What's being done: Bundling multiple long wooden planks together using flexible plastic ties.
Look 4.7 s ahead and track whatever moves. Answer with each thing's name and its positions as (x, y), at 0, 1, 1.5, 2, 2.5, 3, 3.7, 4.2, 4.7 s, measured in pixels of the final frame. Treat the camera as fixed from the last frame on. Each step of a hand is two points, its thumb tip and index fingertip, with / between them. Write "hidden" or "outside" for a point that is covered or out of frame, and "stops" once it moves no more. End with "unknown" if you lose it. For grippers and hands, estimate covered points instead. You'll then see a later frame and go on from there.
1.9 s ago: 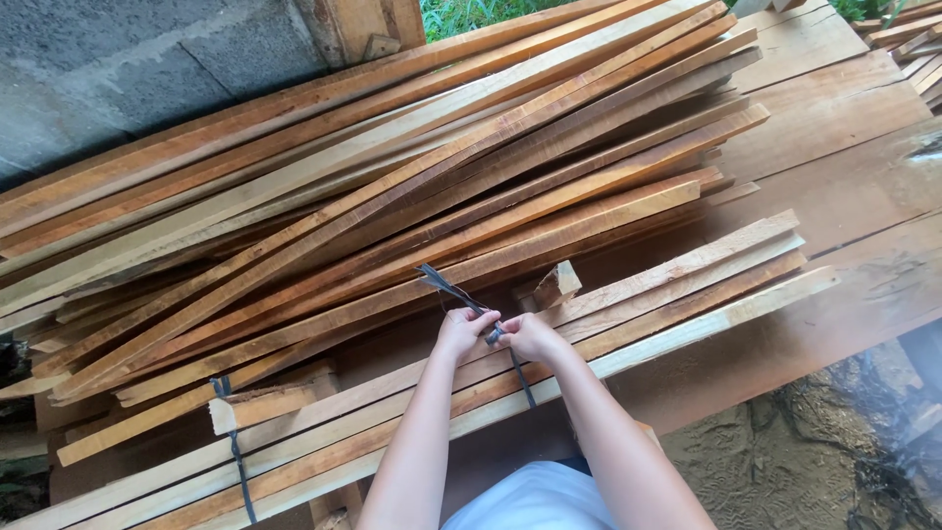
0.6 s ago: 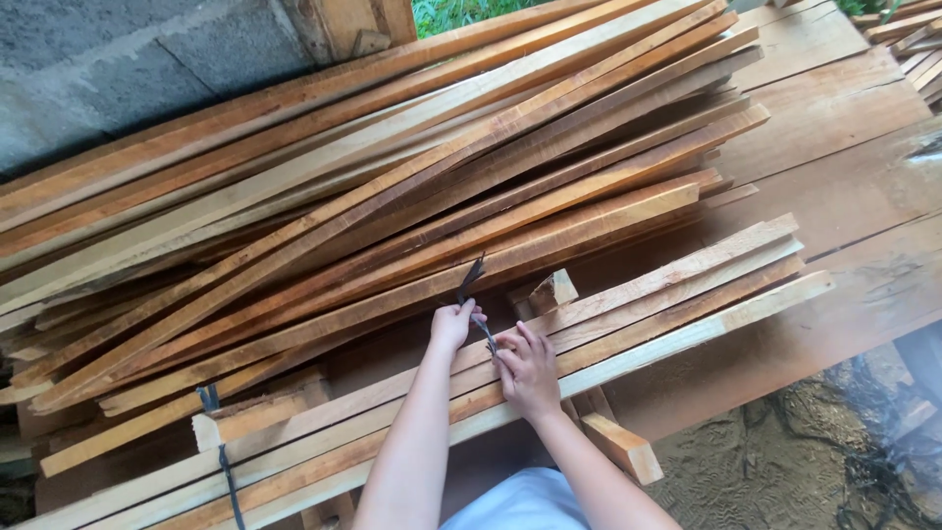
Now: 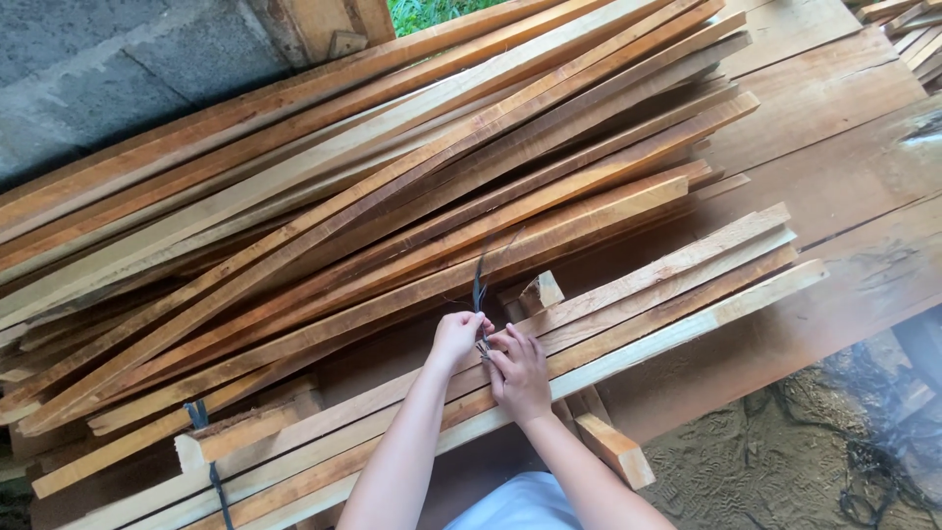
left hand: (482, 315)/(490, 324) (473, 314)/(483, 321) (471, 311)/(483, 317) (475, 313)/(485, 320) (486, 346)/(489, 337) (486, 317)/(493, 325) (470, 314)/(480, 323) (473, 311)/(477, 316) (458, 311)/(455, 308)
right hand: (484, 359)/(487, 361) (489, 369)/(490, 370) (486, 339)/(484, 353) (482, 360)/(483, 369) (479, 356)/(479, 363) (478, 357)/(479, 363) (474, 356)/(476, 361) (468, 358)/(471, 362) (491, 334)/(479, 335)

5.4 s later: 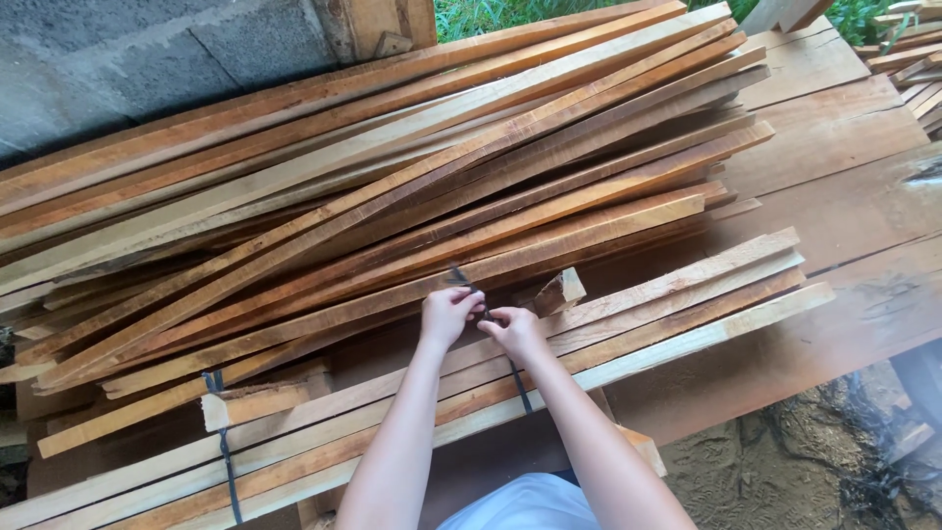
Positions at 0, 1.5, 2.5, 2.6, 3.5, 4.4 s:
black plastic tie: (487, 314) (494, 315) (497, 323) (495, 323) (499, 323) (502, 340)
left hand: (482, 297)/(475, 290) (491, 320)/(489, 317) (491, 323)/(492, 321) (492, 325)/(492, 321) (491, 322)/(494, 320) (481, 325)/(483, 324)
right hand: (481, 325)/(486, 314) (487, 319)/(501, 316) (499, 326)/(497, 329) (497, 332)/(494, 336) (489, 333)/(498, 332) (513, 353)/(525, 362)

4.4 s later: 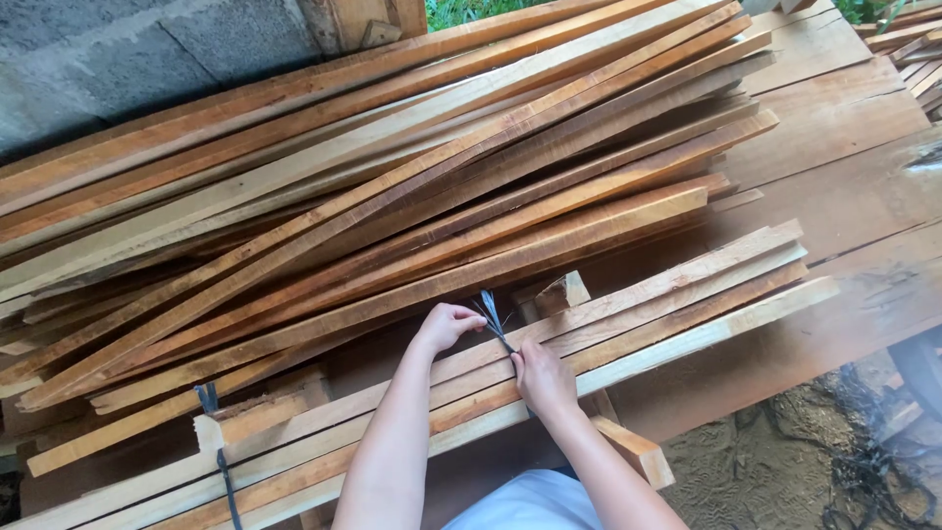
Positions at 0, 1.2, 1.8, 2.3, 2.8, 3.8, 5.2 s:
bundle of wooden planks: (412, 405) (412, 405) (412, 405) (420, 436) (424, 438) (408, 429) (343, 457)
black plastic tie: (505, 343) (506, 320) (505, 331) (539, 349) stops
left hand: (481, 325)/(484, 323) (505, 334)/(503, 331) (497, 332)/(495, 331) (402, 355)/(392, 379) (398, 367)/(394, 382) (410, 379)/(387, 365) (311, 479)/(363, 452)
right hand: (516, 355)/(527, 364) (498, 309)/(497, 310) (496, 297)/(505, 291) (438, 380)/(489, 363) (449, 380)/(479, 362) (462, 383)/(470, 342) (384, 392)/(430, 388)

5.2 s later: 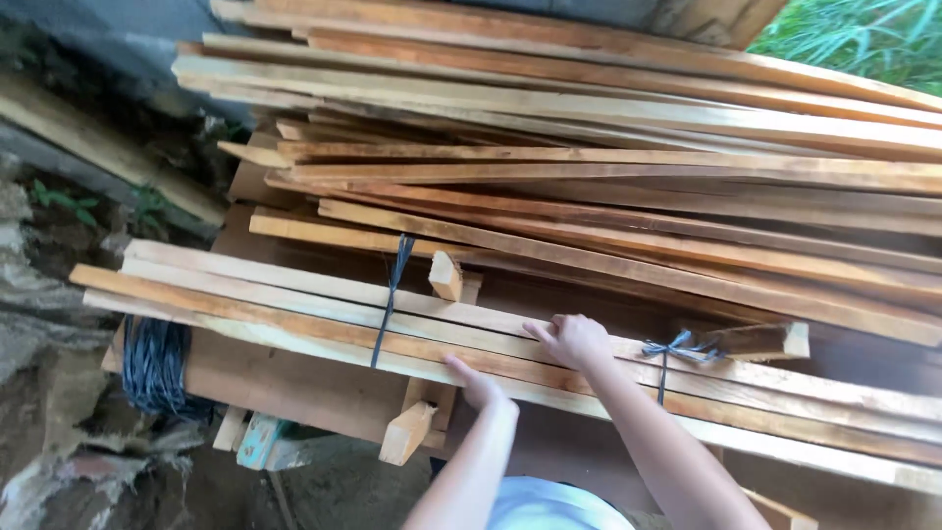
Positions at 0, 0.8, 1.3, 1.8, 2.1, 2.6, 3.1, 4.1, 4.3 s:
bundle of wooden planks: (508, 353) (494, 344) (544, 357) (564, 354) (557, 353) (532, 356) (523, 353) (522, 391) (515, 368)
left hand: (443, 361)/(476, 367) (441, 349)/(485, 351) (562, 385)/(550, 316) (551, 376)/(538, 323) (531, 376)/(528, 325) (504, 373)/(497, 322) (521, 354)/(503, 317) (518, 380)/(499, 401) (503, 378)/(501, 382)
right hand: (525, 327)/(560, 346) (518, 360)/(544, 331) (595, 381)/(618, 325) (616, 395)/(643, 339) (625, 397)/(648, 346) (566, 389)/(584, 341) (559, 384)/(580, 344) (568, 341)/(586, 367) (564, 328)/(601, 346)

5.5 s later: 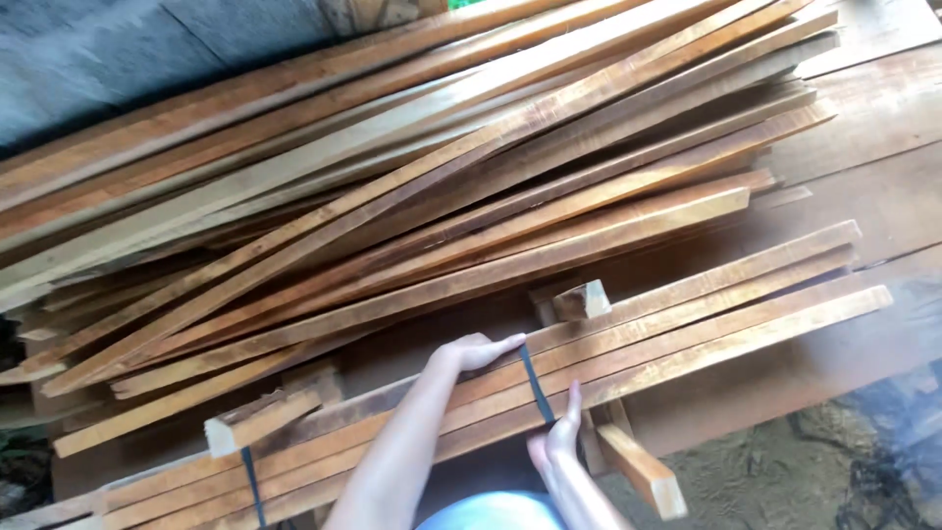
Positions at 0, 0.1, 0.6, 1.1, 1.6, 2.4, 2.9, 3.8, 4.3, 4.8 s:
bundle of wooden planks: (419, 427) (423, 425) (396, 430) (336, 460) (328, 474) (380, 446) (373, 463) (362, 473) (406, 470) (436, 453)
left hand: (523, 340)/(496, 364) (526, 342)/(498, 368) (441, 414)/(446, 413) (259, 487)/(323, 474) outside/(300, 496) (345, 491)/(398, 486) (409, 494)/(401, 493) (420, 512)/(434, 491) (531, 390)/(527, 386) (584, 367)/(567, 370)
right hand: (577, 386)/(556, 384) (581, 386)/(557, 381) (525, 413)/(528, 429) (301, 432)/(334, 399) (284, 457)/(354, 411) (410, 400)/(455, 371) (449, 456)/(456, 386) (431, 474)/(438, 408) (582, 438)/(548, 435) (618, 416)/(581, 394)

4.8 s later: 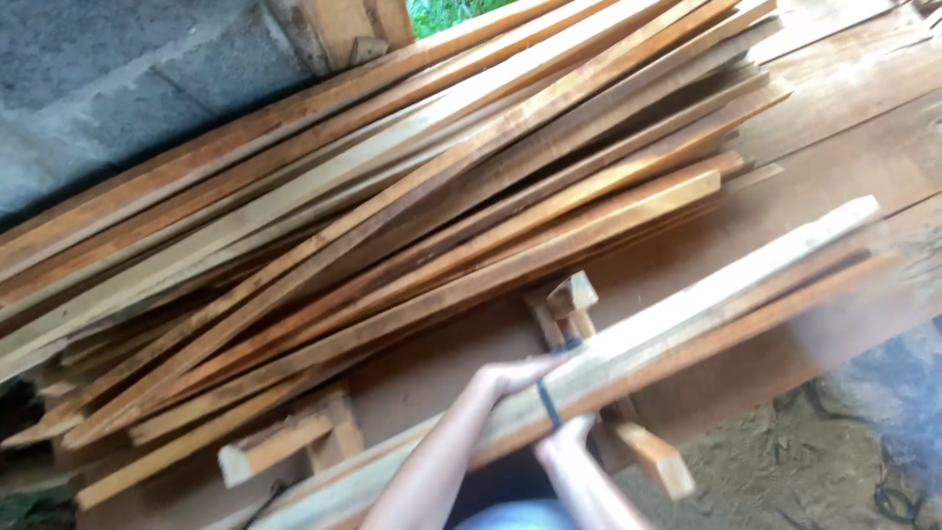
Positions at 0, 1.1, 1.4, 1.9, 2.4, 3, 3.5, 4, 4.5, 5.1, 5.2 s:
bundle of wooden planks: (434, 449) (359, 495) (338, 501) (362, 495) (342, 508) (372, 482) (367, 485) (334, 484) (374, 487) (809, 430) (858, 418)
left hand: (572, 350)/(560, 359) outside/(308, 511) outside/(244, 529) outside outside (266, 528)/(320, 503) (301, 506)/(337, 495) outside/(314, 501) outside/(352, 504) (766, 473)/(721, 441) (815, 453)/(761, 425)
right hand: (611, 396)/(575, 379) outside/(279, 489) outside/(258, 521) (247, 529)/(274, 512) (222, 529)/(268, 503) (396, 426)/(438, 427) (364, 438)/(410, 446) (327, 439)/(390, 405) (381, 441)/(440, 398) (907, 391)/(902, 386) outside

